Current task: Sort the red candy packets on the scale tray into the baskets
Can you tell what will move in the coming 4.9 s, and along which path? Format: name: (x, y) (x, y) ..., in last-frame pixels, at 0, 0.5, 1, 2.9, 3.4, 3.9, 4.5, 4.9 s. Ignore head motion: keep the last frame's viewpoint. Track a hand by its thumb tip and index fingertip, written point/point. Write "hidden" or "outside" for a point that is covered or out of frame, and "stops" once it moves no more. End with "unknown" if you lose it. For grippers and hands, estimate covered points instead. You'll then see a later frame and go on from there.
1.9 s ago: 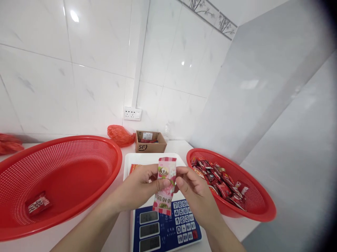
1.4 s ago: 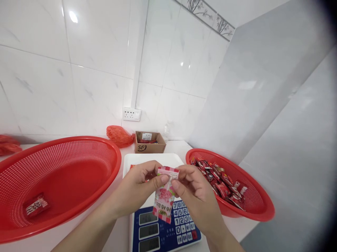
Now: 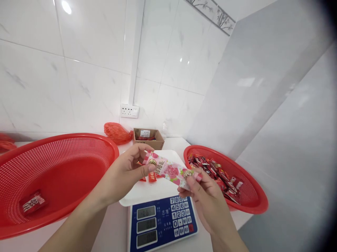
long pink and white candy packet: (172, 172) (167, 184) (175, 163) (163, 189) stops
left hand: (155, 162)/(152, 153) (161, 163)/(162, 162) (151, 152)/(149, 143) (153, 150)/(149, 141) (153, 152)/(149, 142) (151, 150)/(148, 141) (151, 151)/(149, 141) (164, 169)/(160, 176)
right hand: (187, 174)/(185, 179) (167, 193)/(162, 201) (175, 172)/(182, 186) (193, 171)/(193, 167) unknown

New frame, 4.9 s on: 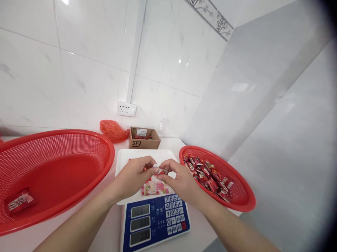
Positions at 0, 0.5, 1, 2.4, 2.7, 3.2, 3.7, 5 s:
long pink and white candy packet: (156, 188) (156, 188) (156, 188) (155, 175) (152, 181) (161, 177) (171, 174) (171, 174)
small white and red candy: (160, 171) (158, 171) (160, 170) hidden hidden hidden hidden (163, 162)
red and yellow snack packet: (141, 171) (141, 171) (141, 171) (141, 171) (141, 171) (139, 177) (155, 182) (167, 183)
left hand: (160, 168)/(156, 174) (165, 172)/(155, 178) (162, 162)/(152, 175) (137, 139)/(141, 150) (135, 140)/(139, 151) (137, 142)/(139, 155) (154, 170)/(156, 163) (157, 182)/(154, 180)
right hand: (157, 174)/(158, 171) (159, 171)/(162, 181) (159, 170)/(161, 181) (163, 169)/(155, 159) (135, 172)/(137, 157) (144, 190)/(137, 176) (170, 152)/(164, 154) (195, 153)/(185, 149)

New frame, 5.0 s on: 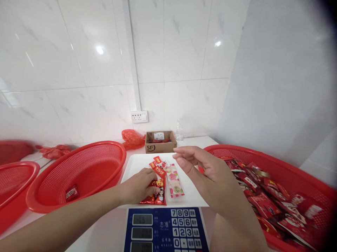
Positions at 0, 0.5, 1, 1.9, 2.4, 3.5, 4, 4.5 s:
long pink and white candy packet: (174, 181) (174, 181) (174, 181) (174, 181) (174, 181) (174, 181) (172, 175) (169, 170)
red and yellow snack packet: (156, 192) (143, 186) (96, 158) (84, 186) stops
small red candies with yellow lettering: (157, 166) (157, 166) (157, 166) (164, 171) (162, 168) hidden (109, 168) (109, 168)
left hand: (159, 189)/(158, 188) (150, 179)/(147, 171) (107, 151)/(101, 153) (172, 178)/(171, 162) (169, 171)/(164, 166) (132, 158)/(133, 155) unknown

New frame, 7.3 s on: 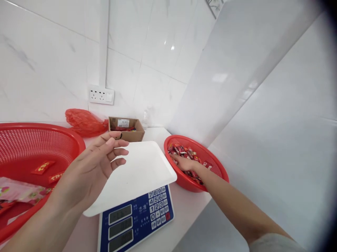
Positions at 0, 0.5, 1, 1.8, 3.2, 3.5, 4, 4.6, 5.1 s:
red square packet with white lettering: hidden hidden hidden (189, 154) (135, 160) (140, 163) (127, 178) (133, 177) (143, 163)
dark red candy packet: hidden hidden hidden hidden (129, 149) (122, 145) stops
pastel pink and blue snack packet: hidden hidden hidden (184, 153) (117, 150) (105, 144) stops
left hand: (116, 136)/(120, 135) (111, 141)/(116, 138) (115, 146)/(120, 141) (129, 152)/(132, 151) (128, 151)/(119, 134) (119, 145)/(114, 134) (121, 146)/(116, 136) (121, 146)/(116, 136) (117, 145)/(96, 122)

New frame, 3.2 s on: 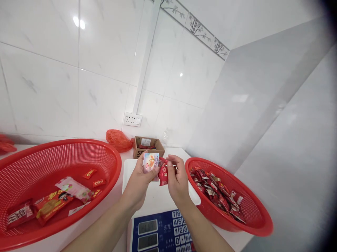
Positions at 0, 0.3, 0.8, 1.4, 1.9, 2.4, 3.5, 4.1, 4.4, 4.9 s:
red square packet with white lettering: (164, 173) (166, 178) (153, 191) (159, 191) (169, 177) (172, 172) (164, 170) (174, 176) (163, 182) hidden
dark red candy packet: (160, 162) (156, 159) (158, 160) (158, 160) (156, 160) hidden hidden (162, 162) (161, 160) (173, 181)
pastel pink and blue snack packet: (151, 162) (145, 157) (146, 157) (146, 157) (143, 155) (154, 161) (152, 156) (149, 156) (147, 156) (161, 173)
left hand: (161, 164)/(151, 150) (156, 157)/(150, 150) (158, 158)/(151, 151) (158, 158)/(151, 151) (153, 158)/(137, 140) (168, 172)/(169, 176) (165, 166)/(169, 168) (159, 159)/(163, 168) (157, 161)/(158, 154) (171, 175)/(168, 169)
right hand: (170, 161)/(167, 158) (169, 164)/(168, 162) (155, 187)/(152, 179) (158, 194)/(164, 194) (166, 174)/(168, 177) (169, 170)/(169, 171) (174, 179)/(175, 174) (177, 174)/(178, 187) (170, 178)/(171, 175) (171, 184)/(173, 172)

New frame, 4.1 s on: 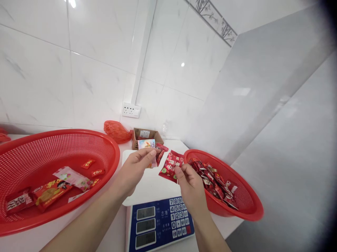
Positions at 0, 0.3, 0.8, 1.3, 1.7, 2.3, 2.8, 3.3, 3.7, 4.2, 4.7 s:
red square packet with white lettering: (172, 166) (161, 172) hidden hidden hidden hidden hidden hidden hidden hidden hidden
dark red candy packet: (160, 153) (159, 151) (171, 171) (175, 172) (178, 176) (166, 183) (167, 189) stops
pastel pink and blue snack packet: (147, 146) (145, 147) (159, 163) (162, 159) (166, 161) (159, 161) (168, 173) (174, 183) (173, 185) (174, 184) (177, 179)
left hand: (158, 150)/(161, 158) (155, 151)/(156, 144) (169, 165)/(166, 160) (174, 170)/(170, 181) (171, 166)/(173, 175) (166, 165)/(161, 151) (169, 162)/(162, 168) (171, 164)/(165, 166) (173, 167)/(166, 164) (170, 167)/(171, 169) (176, 184)/(177, 171)
right hand: (175, 164)/(176, 177) (168, 168)/(169, 166) (169, 174)/(171, 162) (172, 172)/(171, 166) (180, 170)/(174, 171) (165, 171)/(165, 166) (178, 174)/(178, 187) (168, 183)/(165, 195) (166, 189)/(161, 196) (174, 187)/(165, 192) (175, 182)/(175, 194)

